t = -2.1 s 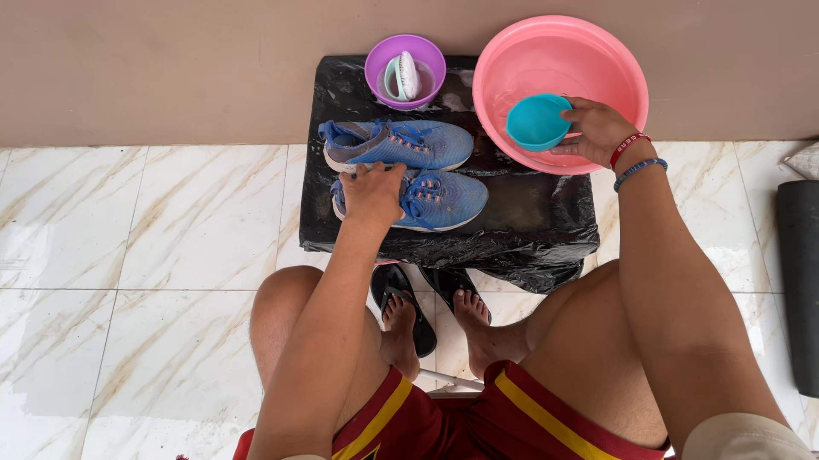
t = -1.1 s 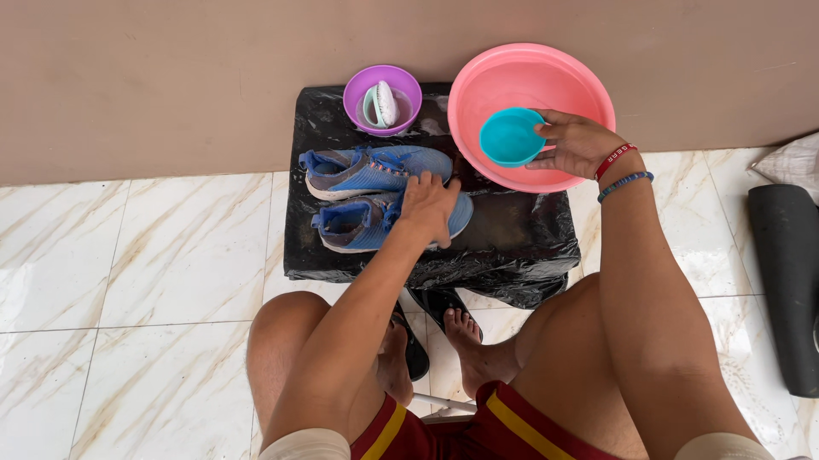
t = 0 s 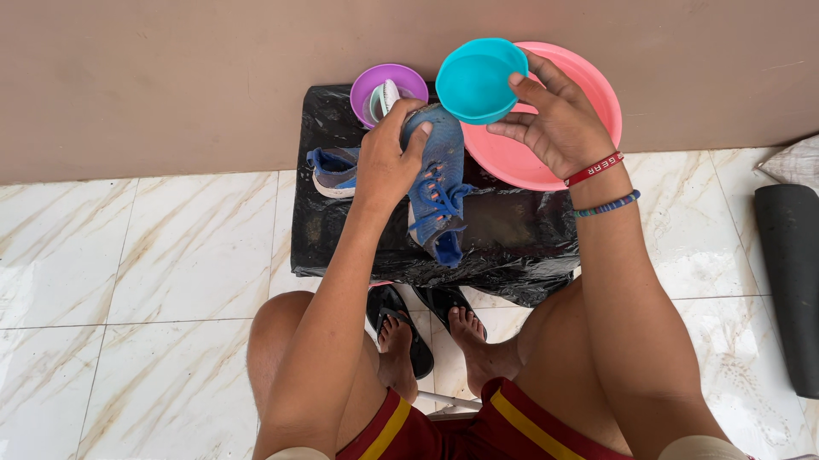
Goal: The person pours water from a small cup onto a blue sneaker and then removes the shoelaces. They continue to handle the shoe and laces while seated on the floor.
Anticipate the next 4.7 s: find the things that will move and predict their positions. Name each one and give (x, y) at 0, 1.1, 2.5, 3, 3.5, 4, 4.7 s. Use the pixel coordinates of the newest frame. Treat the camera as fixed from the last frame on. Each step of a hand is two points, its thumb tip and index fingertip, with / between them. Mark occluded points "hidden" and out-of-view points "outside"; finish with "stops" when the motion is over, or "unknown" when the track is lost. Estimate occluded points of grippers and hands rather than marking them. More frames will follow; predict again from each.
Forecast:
small teal plastic cup: (482, 80) (482, 76) (476, 77) (474, 76) (473, 80) (465, 100) (460, 129)
blue sneaker with orange sole: (435, 183) (435, 176) (446, 176) (443, 174) (442, 173) (436, 170) (424, 168)
left hand: (426, 126)/(428, 108) (429, 125)/(431, 100) (436, 127)/(434, 87) (436, 130)/(425, 88) (433, 163)/(431, 90) (424, 154)/(410, 88) (411, 139)/(397, 93)
right hand: (513, 79)/(508, 55) (512, 79)/(516, 46) (495, 84)/(511, 51) (489, 87)/(512, 54) (489, 90)/(514, 58) (478, 106)/(507, 67) (462, 141)/(492, 78)

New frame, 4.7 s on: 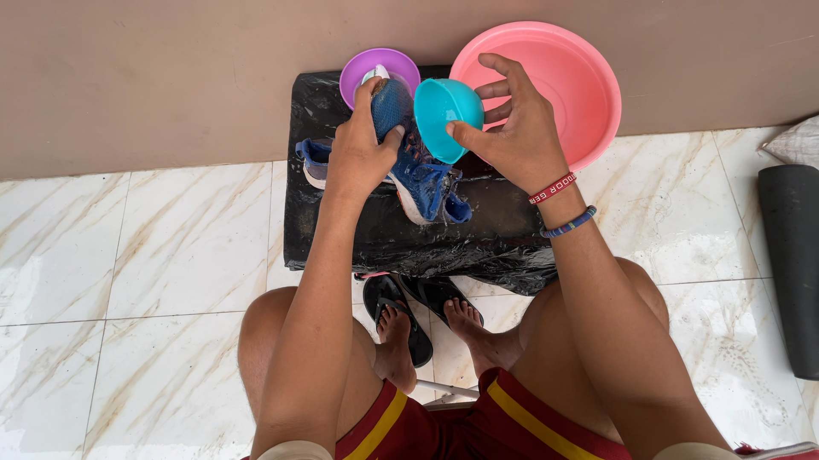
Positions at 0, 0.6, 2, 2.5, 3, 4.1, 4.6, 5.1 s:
small teal plastic cup: (448, 118) (513, 99) (549, 115) (528, 136) (503, 93) (451, 63) (461, 71) (476, 102)
blue sneaker with orange sole: (413, 158) (419, 159) (414, 143) (416, 146) (417, 145) (424, 157) (437, 158) (432, 157)
left hand: (398, 128)/(382, 79) (392, 109)/(396, 76) (379, 78)/(395, 62) (383, 78)/(399, 68) (381, 76)/(399, 62) (414, 84)/(419, 60) (424, 89)/(407, 82) (415, 91)/(398, 78)
right hand: (450, 129)/(481, 61) (519, 91)/(550, 53) (537, 112)/(565, 76) (544, 131)/(551, 111) (526, 96)/(520, 82) (469, 71)/(488, 38) (473, 86)/(498, 44) (486, 116)/(501, 64)

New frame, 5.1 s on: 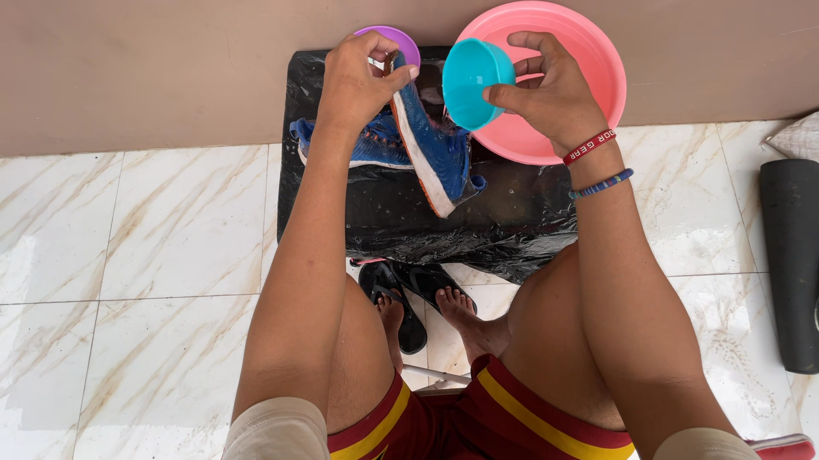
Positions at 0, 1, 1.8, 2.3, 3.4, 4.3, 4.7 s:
small teal plastic cup: (477, 83) (529, 95) (534, 90) (535, 95) (543, 87) (538, 93) (538, 93)
blue sneaker with orange sole: (431, 141) (408, 143) (436, 152) (382, 155) (500, 145) (428, 155) (411, 157)
left hand: (415, 70)/(397, 56) (431, 95)/(400, 52) (432, 139)/(421, 75) (337, 145)/(331, 96) (541, 152)/(542, 108) (440, 86)/(397, 64) (389, 91)/(362, 81)
right hand: (487, 97)/(505, 43) (521, 96)/(557, 59) (532, 91)/(564, 56) stops

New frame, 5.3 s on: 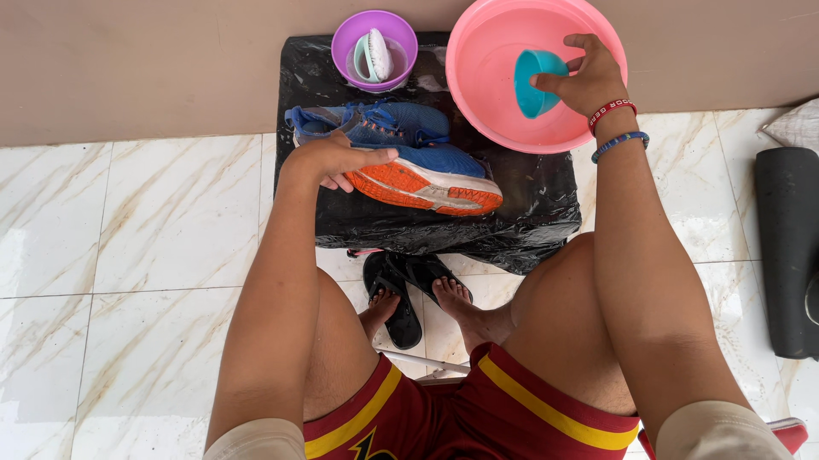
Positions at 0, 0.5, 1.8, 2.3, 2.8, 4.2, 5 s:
small teal plastic cup: (540, 83) (517, 95) (438, 110) (409, 101) (426, 84) (530, 96) (505, 69)
blue sneaker with orange sole: (420, 178) (425, 181) (436, 173) (439, 166) (443, 157) (430, 134) (421, 140)
left hand: (399, 152)/(346, 138) (399, 162)/(359, 169) (403, 135)/(379, 183) (397, 148)/(381, 168) (398, 120)/(382, 141) (401, 130)/(398, 104) (421, 85)/(344, 96)
right hand: (533, 81)/(567, 43) (534, 88)/(543, 76) (456, 112)/(459, 83) (423, 105)/(435, 75) (439, 96)/(459, 52) (529, 101)/(553, 68) (531, 70)/(539, 70)

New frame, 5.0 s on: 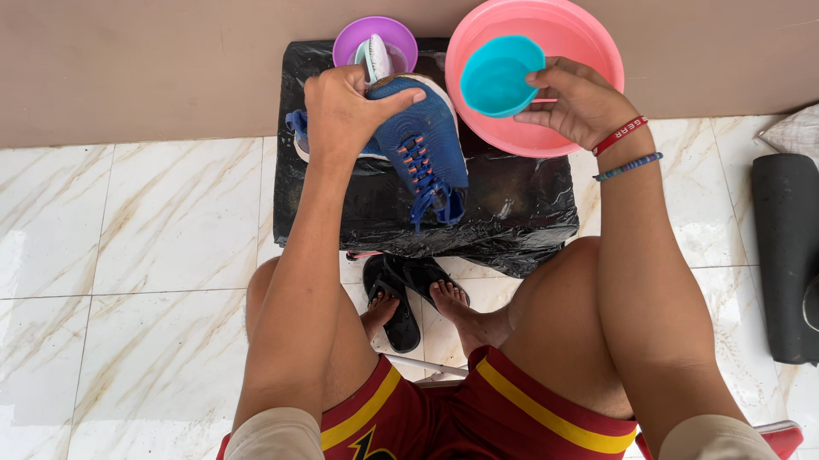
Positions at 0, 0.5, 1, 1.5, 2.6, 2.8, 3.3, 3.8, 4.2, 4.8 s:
small teal plastic cup: (502, 75) (474, 89) (447, 86) (456, 55) (468, 91) (466, 109) (497, 95) (538, 102) (506, 77) (506, 77)
blue sneaker with orange sole: (420, 144) (413, 137) (429, 142) (440, 130) (413, 136) (404, 133) (399, 135) (390, 149) stops
left hand: (420, 90)/(344, 101) (397, 76)/(357, 90) (396, 99)/(399, 69) (415, 100)/(399, 62) (405, 107)/(386, 63) (394, 102)/(372, 60) (386, 107)/(359, 70) (343, 128)/(379, 75) (349, 124)/(376, 74) (355, 127)/(385, 73)
right hand: (527, 77)/(535, 76) (491, 91)/(504, 68) (476, 90)/(485, 64) (472, 71)/(494, 40) (472, 116)/(495, 61) (467, 133)/(487, 74) (495, 111)/(522, 63) (533, 97)/(565, 61) (477, 136)/(474, 132) (454, 181)/(459, 178)

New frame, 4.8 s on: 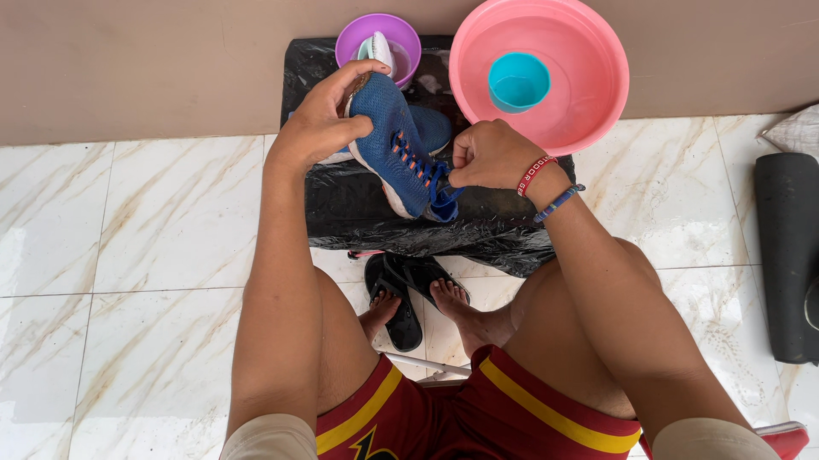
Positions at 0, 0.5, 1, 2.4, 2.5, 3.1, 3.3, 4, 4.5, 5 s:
blue sneaker with orange sole: (398, 148) (398, 148) (402, 149) (427, 148) (427, 151) (419, 184) (415, 185) (415, 184) stops
left hand: (360, 126)/(390, 71) (362, 128)/(393, 74) (365, 132)/(395, 73) (364, 166)/(371, 112) (366, 177)/(368, 122) (420, 156)/(406, 178) (426, 190)/(417, 194) (419, 167)/(422, 162) (430, 179)/(422, 153) (424, 178)/(422, 152)
right hand: (458, 180)/(464, 177) (468, 178)/(459, 164) (469, 172)/(478, 183) (471, 124)/(481, 127) (472, 129)/(480, 133) (463, 192)/(465, 189) (459, 193)/(462, 189) (441, 164)/(432, 149) (433, 156)/(433, 159) (466, 85)/(467, 94)

